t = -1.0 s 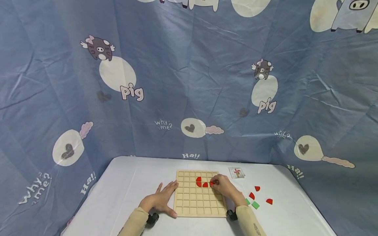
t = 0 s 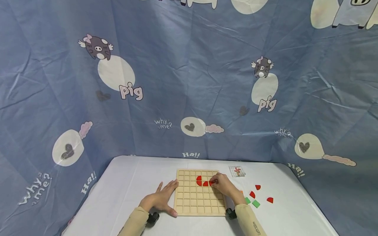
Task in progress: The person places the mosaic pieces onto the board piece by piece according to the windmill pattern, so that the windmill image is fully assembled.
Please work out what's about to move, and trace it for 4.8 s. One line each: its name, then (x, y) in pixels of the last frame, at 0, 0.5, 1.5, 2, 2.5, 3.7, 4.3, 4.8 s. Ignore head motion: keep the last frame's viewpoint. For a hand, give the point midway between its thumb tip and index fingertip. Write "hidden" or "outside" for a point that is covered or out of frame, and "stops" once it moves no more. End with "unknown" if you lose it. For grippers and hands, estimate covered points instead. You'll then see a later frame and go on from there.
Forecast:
right hand: (206, 184) (206, 184) (206, 184) (206, 184) (212, 182) (255, 186) (254, 188) (254, 189)

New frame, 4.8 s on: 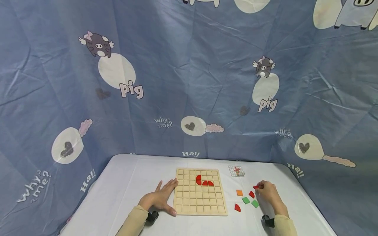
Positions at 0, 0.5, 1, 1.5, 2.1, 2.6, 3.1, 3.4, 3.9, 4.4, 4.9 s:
red quarter-circle mosaic piece: (256, 187) (256, 187) (253, 185) (235, 182) (208, 182) (197, 186) (192, 187) stops
right hand: (253, 189) (253, 190) (249, 188) (231, 183) (205, 183) (193, 187) (189, 189) stops

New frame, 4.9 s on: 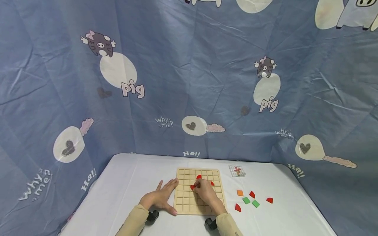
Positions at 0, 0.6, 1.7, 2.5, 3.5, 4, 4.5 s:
right hand: (189, 188) (190, 188) (189, 187) (189, 187) (215, 191) (230, 201) (232, 205)

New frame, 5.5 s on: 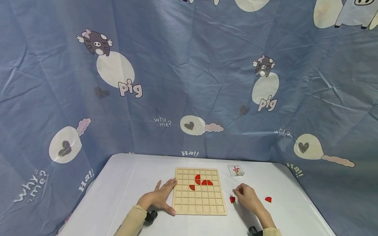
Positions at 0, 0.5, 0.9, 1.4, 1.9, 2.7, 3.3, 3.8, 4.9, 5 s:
red quarter-circle mosaic piece: (233, 199) (233, 199) (232, 198) (232, 198) (225, 192) (204, 188) (198, 188) stops
right hand: (231, 192) (229, 199) (227, 199) (227, 199) (219, 193) (199, 189) (193, 190) stops

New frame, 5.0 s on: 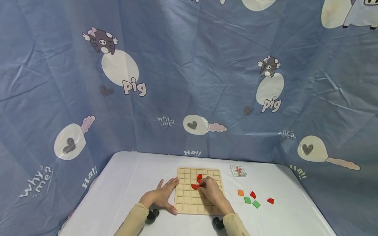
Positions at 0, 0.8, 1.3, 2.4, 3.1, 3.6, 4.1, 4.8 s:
right hand: (195, 187) (205, 186) (226, 185) (248, 194) stops

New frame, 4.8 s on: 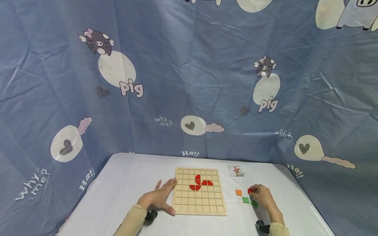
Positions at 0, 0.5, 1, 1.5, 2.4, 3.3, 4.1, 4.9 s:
red quarter-circle mosaic piece: (250, 191) (250, 189) (240, 184) (222, 186) (206, 187) stops
right hand: (246, 192) (246, 190) (236, 185) (216, 187) (201, 189) (199, 189) (202, 187) (231, 186)

